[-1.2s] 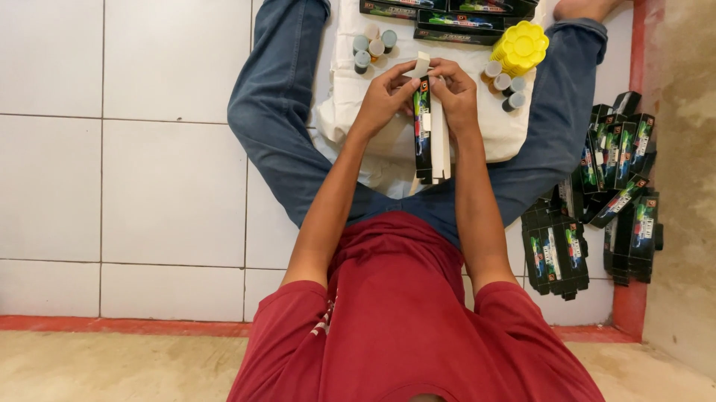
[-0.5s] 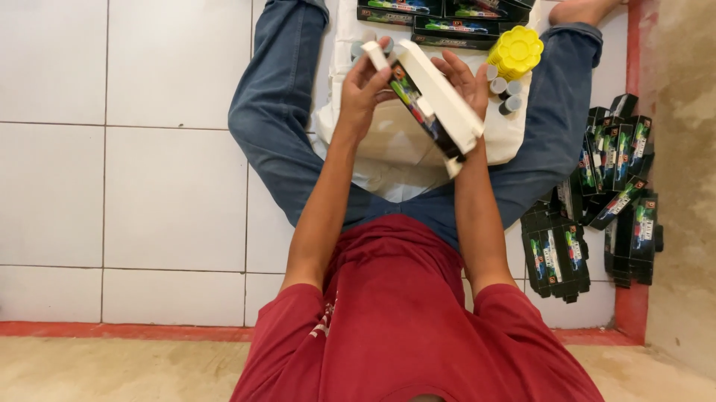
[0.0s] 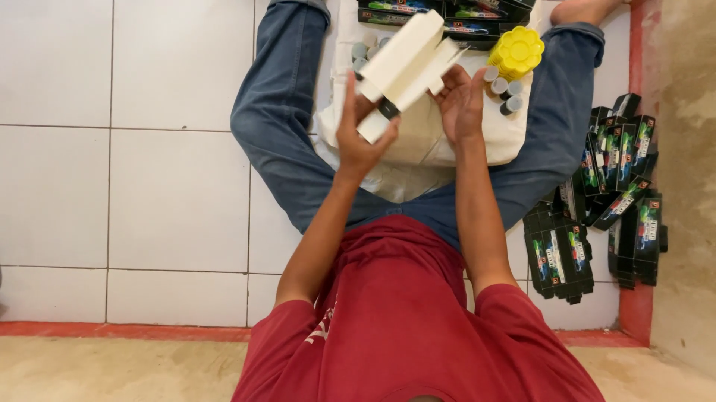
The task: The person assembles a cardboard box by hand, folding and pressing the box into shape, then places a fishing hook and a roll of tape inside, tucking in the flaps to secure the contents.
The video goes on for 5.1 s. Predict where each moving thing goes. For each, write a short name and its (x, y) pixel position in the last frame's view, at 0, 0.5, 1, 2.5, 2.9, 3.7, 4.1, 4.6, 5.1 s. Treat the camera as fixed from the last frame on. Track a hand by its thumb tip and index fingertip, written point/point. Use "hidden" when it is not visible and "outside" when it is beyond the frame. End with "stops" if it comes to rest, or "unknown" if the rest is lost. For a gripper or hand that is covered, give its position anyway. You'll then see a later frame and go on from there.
black printed cardboard box with white inside: (405, 69) (433, 89) (413, 110) stops
left hand: (396, 123)/(351, 75) (405, 169)/(392, 123) (387, 88)/(394, 71) (420, 76)/(417, 79) (420, 74)/(416, 83) (420, 80)/(419, 81) (422, 82)/(411, 49) (419, 80)/(421, 70) (397, 70)/(410, 72)
right hand: (488, 73)/(444, 65) (476, 70)/(453, 67) (440, 79)/(445, 47) (444, 75)/(434, 70) (446, 77)/(437, 71) (439, 73)/(436, 67) (438, 74)/(439, 69) (447, 70)/(447, 72) (439, 73)/(445, 72)

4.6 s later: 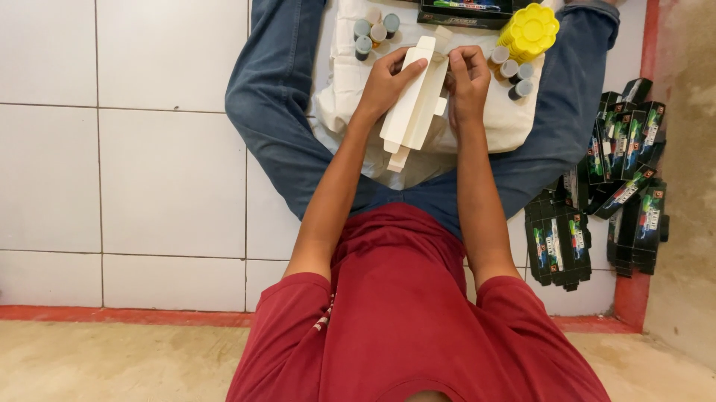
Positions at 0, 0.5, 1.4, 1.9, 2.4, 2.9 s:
left hand: (423, 65)/(425, 54) (401, 53)/(414, 56) (419, 60)/(429, 54) (422, 59)/(432, 55) (421, 59)/(433, 55) (414, 57)/(426, 56)
right hand: (454, 55)/(454, 57) (445, 58)/(451, 57) (438, 61)/(442, 52) (436, 63)/(440, 57) (425, 68)/(435, 61) (430, 65)/(431, 60)

